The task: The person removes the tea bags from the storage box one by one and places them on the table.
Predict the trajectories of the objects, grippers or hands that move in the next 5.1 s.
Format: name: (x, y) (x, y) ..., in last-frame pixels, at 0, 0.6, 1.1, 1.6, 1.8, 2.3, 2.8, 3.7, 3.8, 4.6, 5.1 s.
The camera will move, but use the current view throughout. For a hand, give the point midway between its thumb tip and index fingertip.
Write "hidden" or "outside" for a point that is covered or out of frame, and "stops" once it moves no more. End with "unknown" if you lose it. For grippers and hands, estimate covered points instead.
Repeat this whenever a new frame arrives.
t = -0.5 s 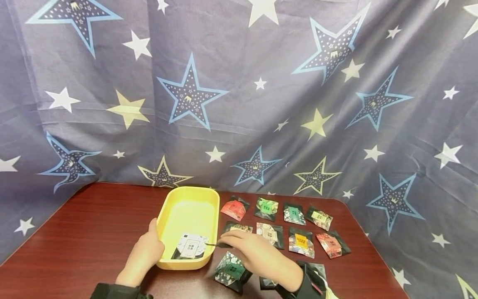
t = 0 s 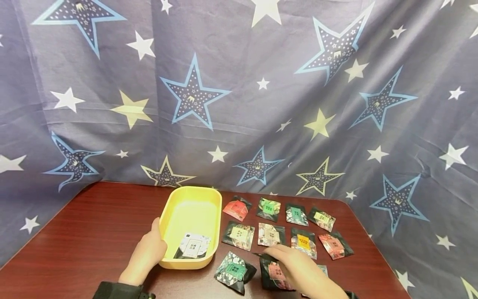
black tea bag with pale yellow label: (266, 257) (340, 252) (350, 260) (361, 269) (366, 273) stops
black tea bag with white label: (192, 247) (192, 247) (192, 247) (192, 247) (192, 247) (192, 247) (192, 247) (186, 247) (186, 247) (195, 235) (228, 237)
right hand: (260, 257) (331, 253) unknown

